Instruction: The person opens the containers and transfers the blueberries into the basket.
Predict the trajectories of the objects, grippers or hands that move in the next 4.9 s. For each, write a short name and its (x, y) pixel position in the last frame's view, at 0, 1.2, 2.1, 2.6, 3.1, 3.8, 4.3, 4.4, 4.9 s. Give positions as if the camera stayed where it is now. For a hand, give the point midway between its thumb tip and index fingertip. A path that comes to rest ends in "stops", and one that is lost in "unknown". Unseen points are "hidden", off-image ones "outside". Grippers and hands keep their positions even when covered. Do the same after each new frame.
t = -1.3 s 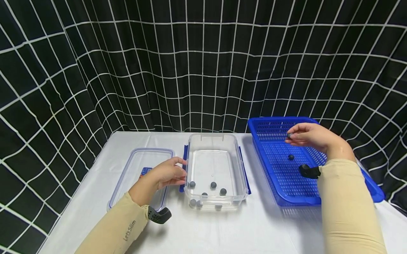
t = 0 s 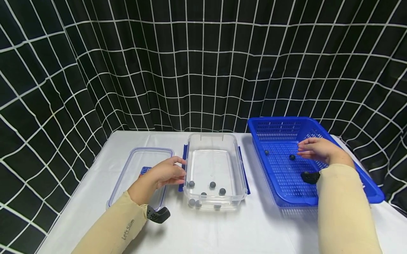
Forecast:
blueberry: (191, 184) (191, 184) (191, 184) (191, 184) (191, 184) (191, 168) (192, 162) (194, 158) (223, 137)
right hand: (298, 144) (264, 127) (214, 150) (204, 164) (204, 175) (202, 164) (203, 158) (205, 154) (231, 136)

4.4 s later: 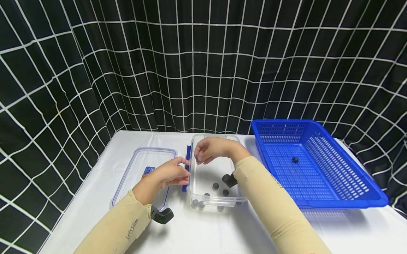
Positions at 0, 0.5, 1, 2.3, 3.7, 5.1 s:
blueberry: (198, 159) (228, 138) (264, 138) (300, 157) (288, 175) (288, 175)
right hand: (208, 155) (235, 137) (266, 138) (300, 155) (276, 137) (214, 160)

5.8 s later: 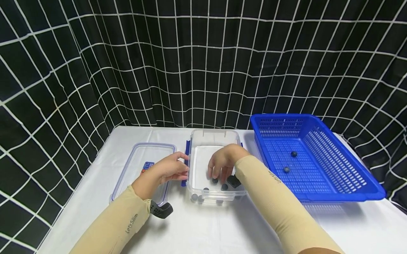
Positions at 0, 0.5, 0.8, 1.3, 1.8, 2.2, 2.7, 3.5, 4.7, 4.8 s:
blueberry: (215, 180) (214, 176) (212, 171) (210, 162) (228, 146) (255, 135) (278, 144) (294, 154) hidden hidden
right hand: (221, 173) (221, 170) (219, 167) (218, 159) (235, 144) (258, 135) (279, 141) (296, 153) (293, 137) (290, 135)

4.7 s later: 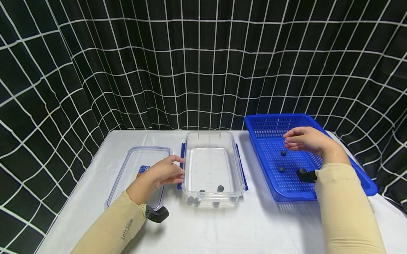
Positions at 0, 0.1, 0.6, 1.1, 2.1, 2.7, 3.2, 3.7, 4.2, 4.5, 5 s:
blueberry: (196, 202) (196, 202) (196, 202) (196, 202) (196, 202) (196, 202) (196, 202) (197, 195) (198, 187) (199, 170) (212, 150)
right hand: (287, 136) (284, 134) (255, 133) (221, 148) (207, 177) (211, 183) (212, 186) (211, 188) (208, 181) (209, 167) (220, 149)

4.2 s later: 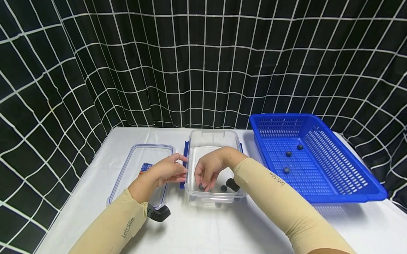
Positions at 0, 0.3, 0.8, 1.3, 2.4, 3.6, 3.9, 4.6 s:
blueberry: (202, 187) (203, 170) (216, 150) (247, 139) (303, 145) (286, 150) stops
right hand: (211, 181) (213, 167) (225, 149) (252, 138) (302, 141) (307, 143) (304, 139) (271, 129)

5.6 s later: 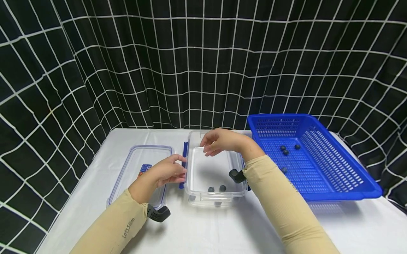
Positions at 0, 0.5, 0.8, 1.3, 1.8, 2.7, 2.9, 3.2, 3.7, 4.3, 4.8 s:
blueberry: (192, 198) (192, 198) (192, 198) (192, 198) (194, 191) (197, 179) (200, 168) (212, 149) (246, 136) (278, 139) (285, 142)
right hand: (213, 147) (203, 165) (203, 174) (206, 185) (207, 188) (207, 174) (210, 164) (220, 148) (251, 135) (280, 137) (285, 139)

